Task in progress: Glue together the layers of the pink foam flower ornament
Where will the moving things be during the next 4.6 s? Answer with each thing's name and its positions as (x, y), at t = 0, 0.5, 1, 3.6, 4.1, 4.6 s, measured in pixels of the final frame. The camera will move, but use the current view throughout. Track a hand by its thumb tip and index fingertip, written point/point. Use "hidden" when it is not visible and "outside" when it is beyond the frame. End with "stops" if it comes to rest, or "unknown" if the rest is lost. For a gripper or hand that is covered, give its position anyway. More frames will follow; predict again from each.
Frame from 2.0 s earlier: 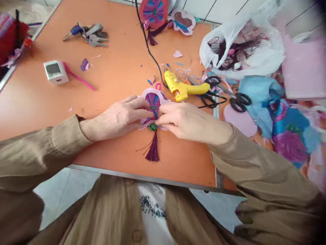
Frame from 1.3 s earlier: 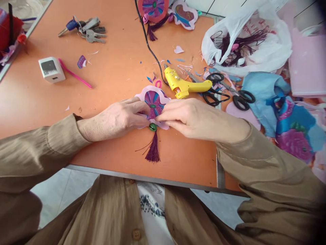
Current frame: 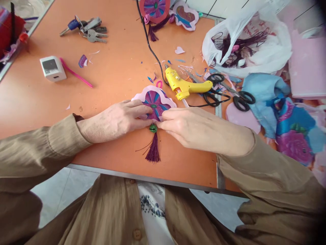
left hand: (144, 123)/(155, 122) (147, 122)/(154, 121) (146, 124)/(146, 128) (141, 125)/(142, 131) (133, 122)/(142, 133) (135, 112)/(146, 120)
right hand: (167, 125)/(166, 133) (167, 126)/(163, 132) (166, 124)/(154, 127) unknown

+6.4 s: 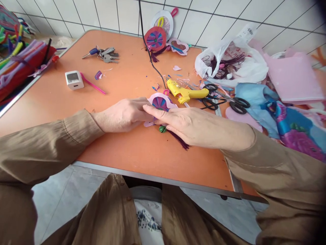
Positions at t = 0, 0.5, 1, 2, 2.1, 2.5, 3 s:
pink foam flower ornament with tassel: (159, 109) (161, 108) (158, 111) (163, 113) (163, 115) (162, 118) (156, 124)
left hand: (145, 117)/(151, 126) (142, 118)/(152, 127) (139, 108)/(146, 117) (157, 111)/(159, 100) (160, 108)/(160, 99) (160, 108)/(156, 102) (159, 111)/(155, 106)

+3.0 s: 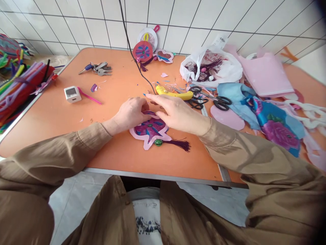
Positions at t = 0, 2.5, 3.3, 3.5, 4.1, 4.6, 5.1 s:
pink foam flower ornament with tassel: (149, 128) (150, 109) (150, 108) (151, 107) (152, 104) (151, 104) (150, 107)
left hand: (151, 115)/(147, 112) (152, 119)/(147, 121) (151, 120)/(145, 120) (151, 123)/(146, 121) (151, 119)/(144, 120) (150, 112)/(144, 121) (149, 122)/(146, 122)
right hand: (158, 111)/(143, 97) (154, 104)/(156, 81) (154, 105)/(156, 77) (156, 105)/(159, 77) (156, 103)/(160, 76) (157, 104)/(161, 77) (156, 106)/(158, 79)

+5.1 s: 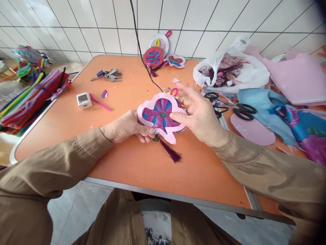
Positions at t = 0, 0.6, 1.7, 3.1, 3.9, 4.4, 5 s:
pink foam flower ornament with tassel: (162, 115) (159, 112) (154, 103) (151, 99) (153, 99) (150, 99) (152, 113)
left hand: (161, 131)/(157, 130) (160, 126)/(154, 126) (161, 120)/(153, 123) (160, 113)/(155, 116) (160, 117)/(155, 118) (160, 113)/(155, 117) (143, 100)/(138, 103)
right hand: (168, 114)/(172, 84) (172, 105)/(175, 80) (163, 114)/(170, 88) (159, 109)/(167, 85) (162, 107)/(164, 91) (162, 102)/(161, 94) (165, 111)/(159, 96)

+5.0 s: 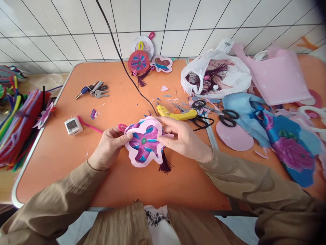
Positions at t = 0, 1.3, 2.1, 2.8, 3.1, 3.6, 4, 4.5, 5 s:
pink foam flower ornament with tassel: (144, 142) (147, 149) (147, 154) stops
left hand: (134, 133)/(130, 133) (143, 143)/(139, 146) (146, 143)/(136, 152) (146, 141)/(138, 150) (145, 141)/(144, 139) (143, 141)/(144, 138) (144, 142)/(142, 136) (144, 142)/(142, 135) (141, 139)/(142, 135)
right hand: (156, 137)/(149, 120) (155, 137)/(149, 134) (150, 139)/(152, 140) (150, 141)/(149, 138) (153, 140)/(147, 132) (152, 141)/(146, 130) (152, 142)/(145, 131) stops

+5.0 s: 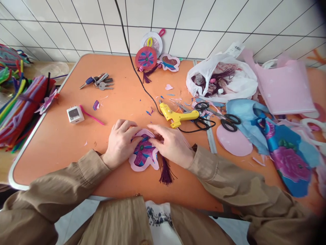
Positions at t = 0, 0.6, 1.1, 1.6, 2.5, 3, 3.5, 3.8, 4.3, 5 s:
yellow hot glue gun: (174, 115) (173, 116) (178, 111) (177, 119) (176, 127) (170, 132) (166, 126) (171, 127) (169, 128) (171, 118)
left hand: (141, 134)/(142, 130) (144, 134)/(141, 136) (142, 136)/(144, 139) stops
right hand: (150, 138)/(145, 127) (188, 117)/(172, 113) (194, 112)/(179, 106) (191, 116)/(180, 113) (172, 137)/(172, 128) (165, 140)/(180, 135) (160, 138)/(179, 130) (165, 138)/(184, 131) (164, 140)/(185, 131) (161, 130)/(179, 126)

